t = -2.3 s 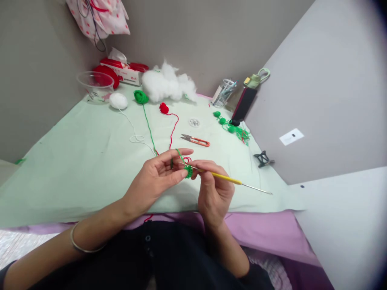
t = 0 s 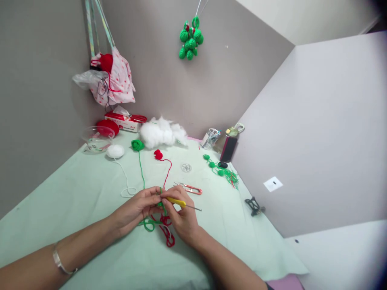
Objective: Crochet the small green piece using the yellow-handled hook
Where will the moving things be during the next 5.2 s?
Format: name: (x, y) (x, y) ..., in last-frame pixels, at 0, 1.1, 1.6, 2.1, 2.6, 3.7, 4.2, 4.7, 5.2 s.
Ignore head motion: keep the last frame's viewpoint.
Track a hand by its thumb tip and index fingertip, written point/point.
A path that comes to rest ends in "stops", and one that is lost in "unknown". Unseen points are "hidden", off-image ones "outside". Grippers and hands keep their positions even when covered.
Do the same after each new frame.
yellow-handled crochet hook: (177, 201) (185, 212) outside (216, 257) (225, 249) (224, 260) (222, 251) (214, 265) (200, 287)
small green crochet piece: (161, 205) (166, 215) (173, 230) (182, 249) (179, 252) (179, 251) (179, 251) (179, 244) (179, 238)
left hand: (169, 196)/(166, 197) (174, 203)/(178, 197) (190, 238)/(192, 221) (187, 250)/(187, 223) (182, 243)/(186, 223) (183, 244)/(186, 220) (185, 256)/(191, 224) (188, 246)/(186, 218) (187, 239)/(186, 213)
right hand: (165, 199)/(159, 198) (170, 208)/(166, 205) (188, 247)/(186, 247) (193, 241)/(187, 240) (207, 244)/(197, 244) (203, 251)/(192, 251) (208, 245)/(198, 246) (188, 250)/(181, 246) (189, 246)/(184, 243)

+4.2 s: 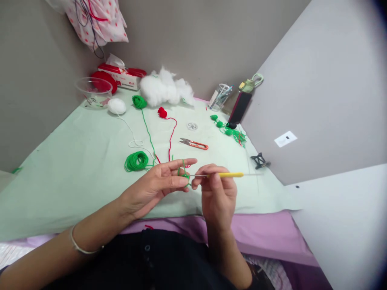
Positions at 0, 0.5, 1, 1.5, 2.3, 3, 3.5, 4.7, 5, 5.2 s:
yellow-handled crochet hook: (229, 175) (220, 185) (205, 199) (218, 162) (196, 149) (172, 163) (169, 170) (170, 172) stops
small green crochet piece: (186, 178) (186, 173) (185, 168) (185, 163) (178, 142) (178, 139) hidden (172, 146) stops
left hand: (192, 179)/(197, 161) (194, 173)/(192, 155) (194, 168)/(192, 152) (194, 155)/(187, 159) (182, 136)/(180, 135) (182, 140)/(178, 138) (178, 148)/(172, 146) (177, 140)/(170, 143) stops
right hand: (214, 172)/(205, 173) (195, 178)/(188, 172) (195, 175)/(191, 169) (194, 158)/(193, 149) (185, 136)/(186, 142) (186, 132)/(187, 138) (179, 139)/(185, 147) (174, 145)/(170, 147) (177, 143)/(171, 146) (176, 142)/(173, 143)

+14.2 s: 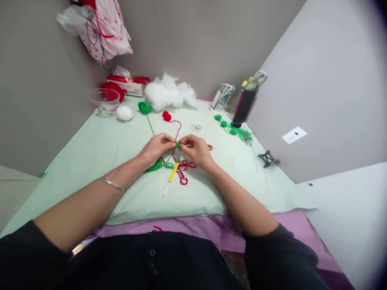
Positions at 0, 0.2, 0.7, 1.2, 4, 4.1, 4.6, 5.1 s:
small green crochet piece: (178, 145) (178, 146) (178, 148) (177, 150) (175, 145) (175, 143) (170, 137) (172, 140)
orange thread snips: (209, 147) (209, 147) (209, 147) (209, 147) (209, 147) (196, 144) (193, 147) (188, 141)
left hand: (180, 145)/(174, 143) (180, 147)/(175, 142) (182, 145)/(176, 143) (180, 146)/(176, 144) (178, 150)/(178, 140) (177, 147)/(176, 137) (172, 139)/(170, 131) (176, 143)/(174, 135)
right hand: (179, 145)/(181, 145) (180, 146)/(181, 146) (181, 146)/(181, 147) (182, 148)/(181, 146) (213, 130)/(213, 117) (203, 140)/(199, 133) (193, 144)/(190, 144) (186, 142)/(183, 142)

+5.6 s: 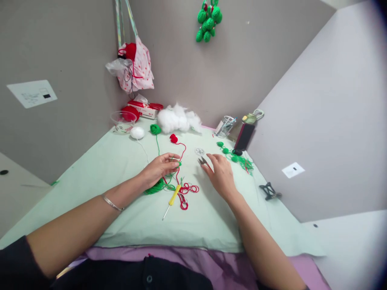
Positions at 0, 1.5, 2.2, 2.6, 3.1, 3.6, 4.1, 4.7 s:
yellow-handled crochet hook: (174, 195) (210, 188) (232, 193) (240, 198) (238, 202) (238, 206) (241, 209) (240, 211)
small green crochet piece: (180, 164) (197, 184) (190, 192) (192, 194) (194, 195) stops
orange thread snips: (204, 162) (218, 168) stops
left hand: (183, 164)/(180, 159) (197, 182)/(195, 186) (196, 186)/(192, 191) (198, 188)/(193, 191) (200, 190)/(195, 193) stops
right hand: (203, 163)/(202, 159) (196, 187)/(198, 190) (245, 184)/(224, 187) (232, 193)/(229, 194) (227, 195)/(224, 196) (226, 200)/(223, 199) (230, 203)/(227, 202) (225, 204)/(224, 203)

